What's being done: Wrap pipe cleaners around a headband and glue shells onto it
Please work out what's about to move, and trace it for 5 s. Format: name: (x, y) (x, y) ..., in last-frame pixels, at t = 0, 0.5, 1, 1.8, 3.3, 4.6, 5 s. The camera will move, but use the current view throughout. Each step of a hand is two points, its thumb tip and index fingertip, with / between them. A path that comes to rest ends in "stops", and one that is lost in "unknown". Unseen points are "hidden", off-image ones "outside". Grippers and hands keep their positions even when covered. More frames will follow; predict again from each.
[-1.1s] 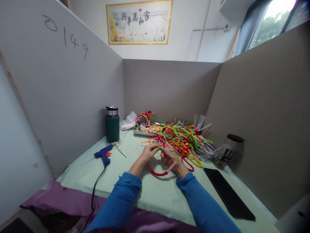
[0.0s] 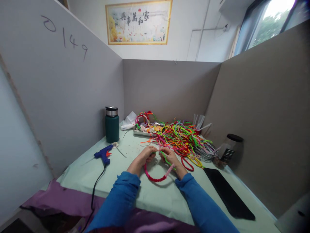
pink and red wrapped headband: (152, 179) (154, 180) (155, 172) (155, 174) (155, 173) (150, 179) (150, 181)
green pipe cleaner: (165, 158) (160, 153) (165, 150) (163, 148) (161, 148) (164, 159) (165, 158)

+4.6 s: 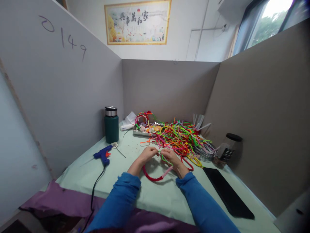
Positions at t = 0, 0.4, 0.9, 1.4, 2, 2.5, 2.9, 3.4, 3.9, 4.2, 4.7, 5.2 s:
pink and red wrapped headband: (150, 179) (150, 181) (153, 177) (154, 176) (155, 175) (154, 176) (154, 177) (155, 174) (151, 182) (150, 186) (155, 173) (155, 171)
green pipe cleaner: (164, 159) (165, 158) (166, 155) (166, 158) (166, 158) (164, 154) (159, 151) (157, 145) (159, 150) (161, 153) (160, 147) (159, 145)
left hand: (159, 151)/(158, 156) (160, 152)/(159, 156) (157, 151)/(159, 148) (159, 152)/(162, 149) (160, 149)/(161, 149) (161, 148)/(157, 153) (161, 150)/(157, 154) (161, 148)/(159, 153) (162, 151)/(158, 156) (164, 155)/(160, 160) (158, 147)/(158, 147) (158, 148)/(160, 145)

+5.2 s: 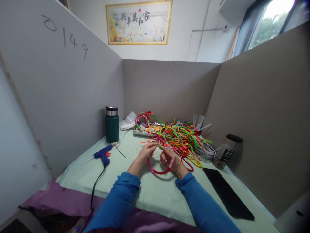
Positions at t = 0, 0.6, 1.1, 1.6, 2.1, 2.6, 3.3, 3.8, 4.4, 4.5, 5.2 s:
pink and red wrapped headband: (155, 172) (152, 176) (151, 183) (155, 173) (155, 173) (152, 176) (148, 181) (154, 177) stops
green pipe cleaner: (159, 146) (158, 148) (161, 152) (159, 149) (158, 148) (159, 148) (159, 152) (159, 149) (158, 150) (158, 150) (158, 148)
left hand: (158, 148)/(160, 145) (160, 148)/(157, 152) (162, 151)/(157, 156) (158, 149)/(158, 147) (160, 149)/(161, 146) (161, 148)/(160, 152) (161, 154)/(158, 157) (161, 151)/(157, 153) (159, 150)/(161, 148) (160, 152)/(162, 148) (159, 150)/(159, 154)
right hand: (164, 149)/(162, 155) (162, 151)/(161, 150) (163, 147)/(163, 151) (161, 151)/(164, 156) (164, 150)/(161, 153) (164, 150)/(163, 149) (163, 149)/(162, 151) (161, 150)/(163, 154) (159, 154)/(162, 158) (161, 153)/(162, 158) (160, 152)/(159, 154)

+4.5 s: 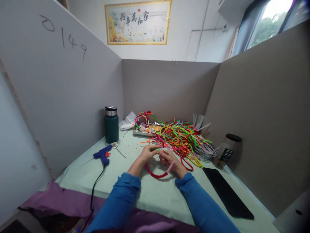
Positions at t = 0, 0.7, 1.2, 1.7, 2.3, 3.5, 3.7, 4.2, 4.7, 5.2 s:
pink and red wrapped headband: (154, 175) (152, 176) (150, 181) (150, 182) (153, 176) (149, 183) (149, 183) (153, 178) stops
left hand: (159, 152)/(161, 148) (159, 150)/(158, 154) (161, 155)/(159, 160) (161, 158)/(158, 159) (157, 149)/(158, 148) (160, 158)/(158, 161) (160, 158)/(158, 161) (160, 151)/(160, 150) (160, 149)/(160, 152) (160, 150)/(158, 154)
right hand: (160, 152)/(162, 158) (160, 152)/(159, 154) (165, 147)/(160, 148) (163, 151)/(162, 148) (160, 155)/(159, 152) (159, 159)/(157, 154) (159, 155)/(160, 155) (161, 152)/(163, 154) (160, 154)/(161, 156) (158, 153)/(162, 154)

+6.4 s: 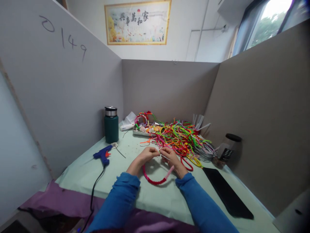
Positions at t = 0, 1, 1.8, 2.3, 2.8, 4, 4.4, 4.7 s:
left hand: (161, 154)/(159, 156) (160, 149)/(157, 153) (157, 156)/(158, 155) (160, 154)/(159, 156) (160, 153)/(159, 159) (158, 154)/(159, 154) (156, 155)/(155, 158) (153, 153)/(153, 155)
right hand: (160, 151)/(160, 152) (165, 145)/(161, 151) (162, 153)/(160, 152) (161, 154)/(160, 152) (160, 156)/(159, 152) (161, 153)/(160, 149) (158, 153)/(157, 152) (157, 143)/(157, 144)

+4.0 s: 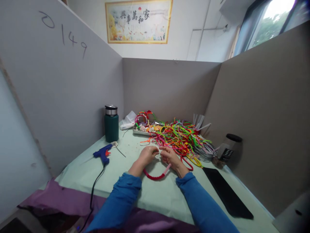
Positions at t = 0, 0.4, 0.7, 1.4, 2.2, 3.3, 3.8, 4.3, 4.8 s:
pink and red wrapped headband: (152, 178) (152, 178) (152, 178) (164, 163) (148, 176) (147, 172) (144, 173) (147, 174) (145, 180)
green pipe cleaner: hidden hidden hidden (149, 155) (146, 152) hidden (143, 152) hidden hidden
green pipe cleaner: hidden hidden hidden (164, 130) (160, 115) (152, 116) stops
pink pipe cleaner: hidden hidden hidden hidden hidden hidden (163, 142) (156, 147) (155, 149)
left hand: (158, 153)/(159, 153) (156, 154)/(156, 158) (154, 152)/(153, 155) (152, 153)/(153, 157) (151, 151)/(151, 154) (150, 145)/(150, 151) (144, 141)/(148, 150) (149, 149)/(149, 152) (152, 151)/(149, 156)
right hand: (161, 153)/(160, 148) (158, 153)/(157, 151) (157, 143)/(157, 144) (160, 127)/(162, 133) (161, 101)/(157, 102) (159, 124)/(155, 120) (167, 137)/(166, 137) (163, 144)/(160, 144) (160, 148)/(157, 146)

